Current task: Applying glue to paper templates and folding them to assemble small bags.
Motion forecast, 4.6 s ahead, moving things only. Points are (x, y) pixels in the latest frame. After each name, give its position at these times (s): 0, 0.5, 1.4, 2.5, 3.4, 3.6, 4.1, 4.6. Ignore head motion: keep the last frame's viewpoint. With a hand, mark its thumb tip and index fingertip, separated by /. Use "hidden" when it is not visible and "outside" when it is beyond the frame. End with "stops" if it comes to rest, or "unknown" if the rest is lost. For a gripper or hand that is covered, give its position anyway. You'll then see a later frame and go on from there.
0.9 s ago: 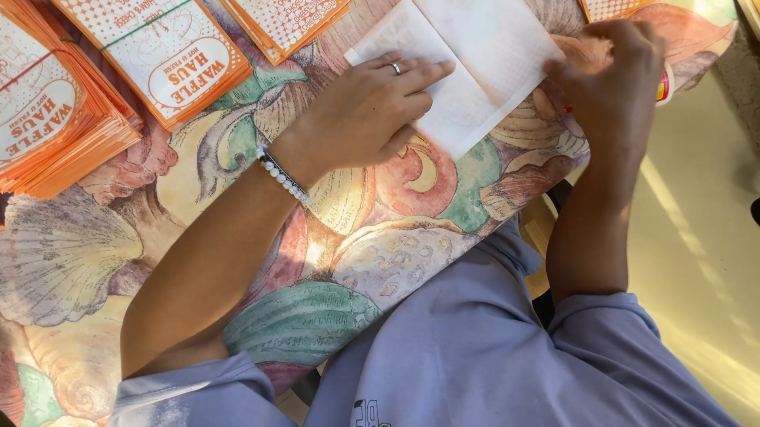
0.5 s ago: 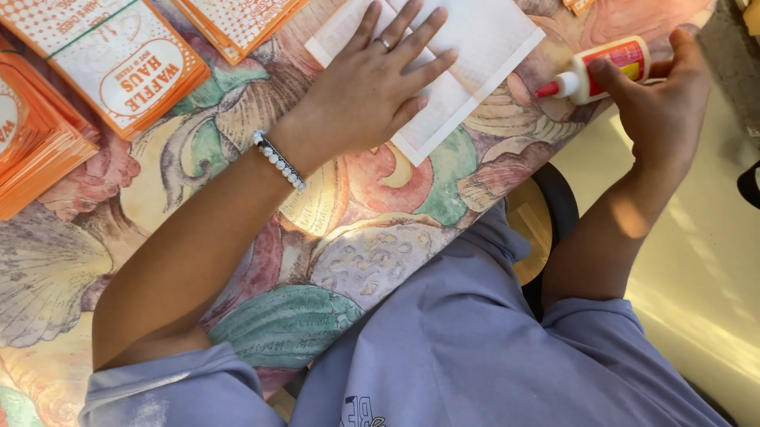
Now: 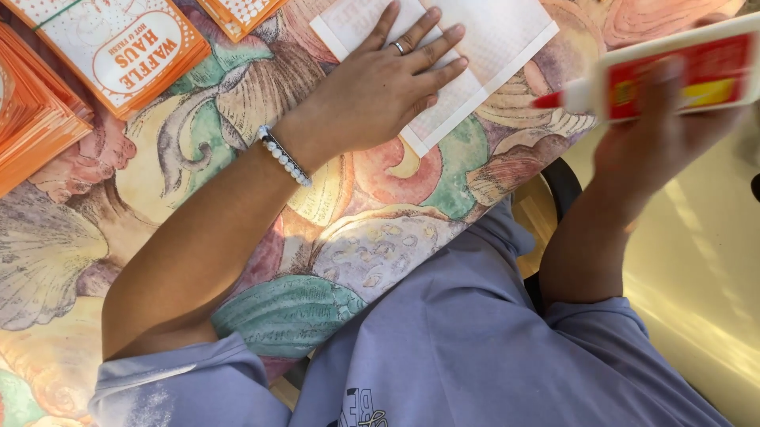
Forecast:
white glue bottle with red label and nozzle: (667, 77) (521, 106) (491, 138) (535, 102) (516, 117) (568, 82) (575, 71) (590, 67)
left hand: (436, 95)/(463, 63) (417, 143)/(459, 86) stops
right hand: (657, 61)/(710, 39) (479, 115)/(520, 93) (468, 127)/(499, 115) (513, 88)/(534, 83) (498, 103)/(514, 104) (545, 72)/(581, 82) (558, 58)/(581, 68) (576, 52)/(586, 67)

